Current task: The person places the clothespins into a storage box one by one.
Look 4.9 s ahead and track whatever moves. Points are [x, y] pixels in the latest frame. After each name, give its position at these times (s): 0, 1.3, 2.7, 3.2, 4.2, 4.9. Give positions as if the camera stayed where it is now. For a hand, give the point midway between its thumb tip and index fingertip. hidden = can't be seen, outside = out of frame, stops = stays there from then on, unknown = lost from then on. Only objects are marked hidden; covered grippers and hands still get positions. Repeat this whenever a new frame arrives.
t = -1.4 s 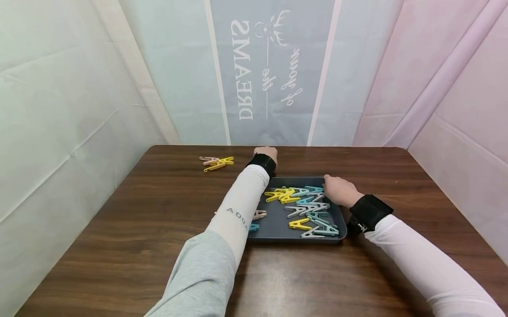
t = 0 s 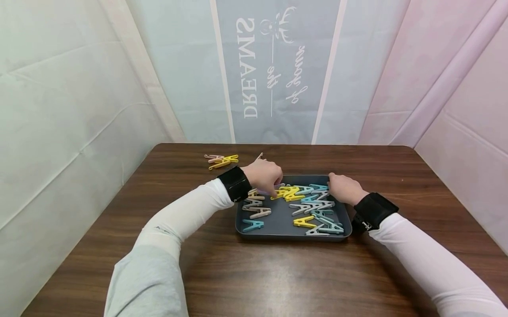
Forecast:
purple clothespin: [279, 186] [280, 196] [275, 200] [268, 203] stops
left hand: [280, 194] [281, 204] [277, 207] [273, 177] [259, 165] [256, 168]

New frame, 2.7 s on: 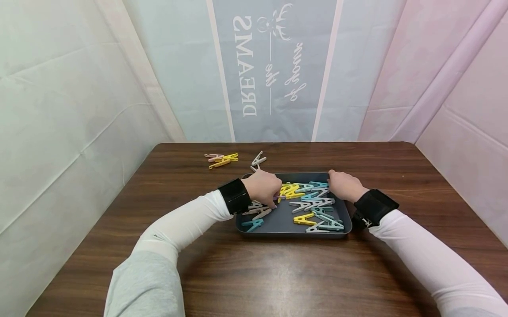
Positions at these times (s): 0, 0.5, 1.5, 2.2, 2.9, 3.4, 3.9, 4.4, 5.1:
small light gray clothespin: [256, 169] [256, 169] [257, 169] [258, 169] [270, 172] [273, 182] [275, 186] stops
left hand: [278, 206] [272, 176] [259, 164] [256, 167] [267, 175] [269, 184] [270, 187] [278, 187] [266, 166]

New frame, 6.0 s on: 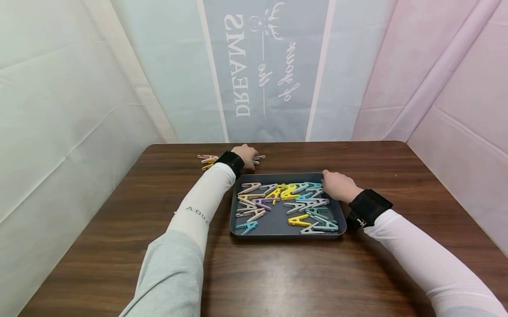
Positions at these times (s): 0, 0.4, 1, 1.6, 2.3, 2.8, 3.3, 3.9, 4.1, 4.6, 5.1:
large light gray clothespin: [259, 159] [258, 161] [256, 163] [254, 150] [280, 200] [282, 209] [286, 208] [277, 214] stops
left hand: [258, 163] [255, 166] [256, 166] [258, 156] [283, 205] [282, 218] [285, 218] [269, 185] [247, 169] [214, 162] [212, 165]

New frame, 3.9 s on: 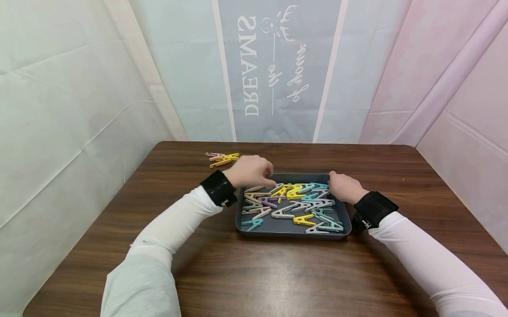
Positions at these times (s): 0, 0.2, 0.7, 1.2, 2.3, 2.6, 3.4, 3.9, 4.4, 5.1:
large orange-yellow clothespin: [221, 162] [221, 162] [221, 162] [224, 160] [222, 162] [231, 163] [278, 187] [289, 221] [293, 226] [302, 226]
left hand: [276, 183] [255, 166] [222, 160] [220, 162] [221, 166] [232, 164] [275, 190] [288, 225] [289, 228] [303, 226]

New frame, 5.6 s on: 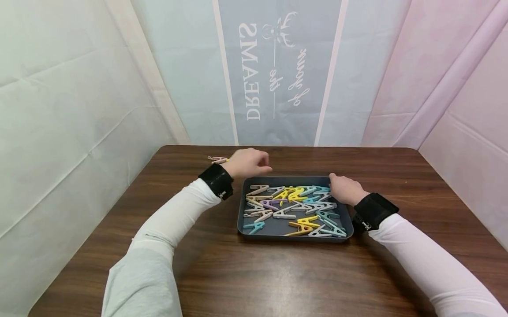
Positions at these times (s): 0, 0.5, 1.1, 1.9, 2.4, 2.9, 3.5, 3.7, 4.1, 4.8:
large pink clothespin: [217, 159] [219, 160] [220, 161] [221, 161] [222, 160] [221, 155] [265, 182] [271, 197] [278, 219] [285, 223]
left hand: [272, 171] [231, 160] [220, 163] [219, 165] [220, 165] [224, 158] [264, 186] [271, 203] [275, 225] [280, 229]

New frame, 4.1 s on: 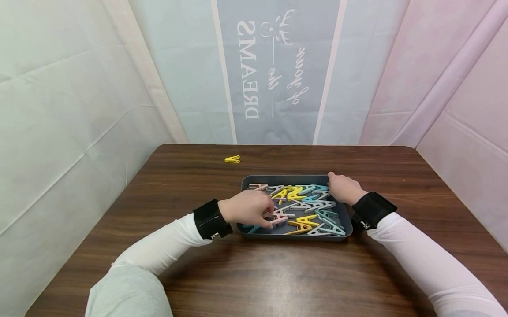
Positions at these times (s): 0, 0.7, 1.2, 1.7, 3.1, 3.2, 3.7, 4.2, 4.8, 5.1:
small yellow clothespin: [233, 159] [233, 159] [233, 159] [233, 159] [235, 159] [236, 160] [238, 162] [239, 160] [240, 158] [245, 157]
left hand: [274, 224] [279, 228] [279, 228] [279, 223] [238, 160] [238, 160] [240, 162] [242, 163] [244, 161] [253, 160]

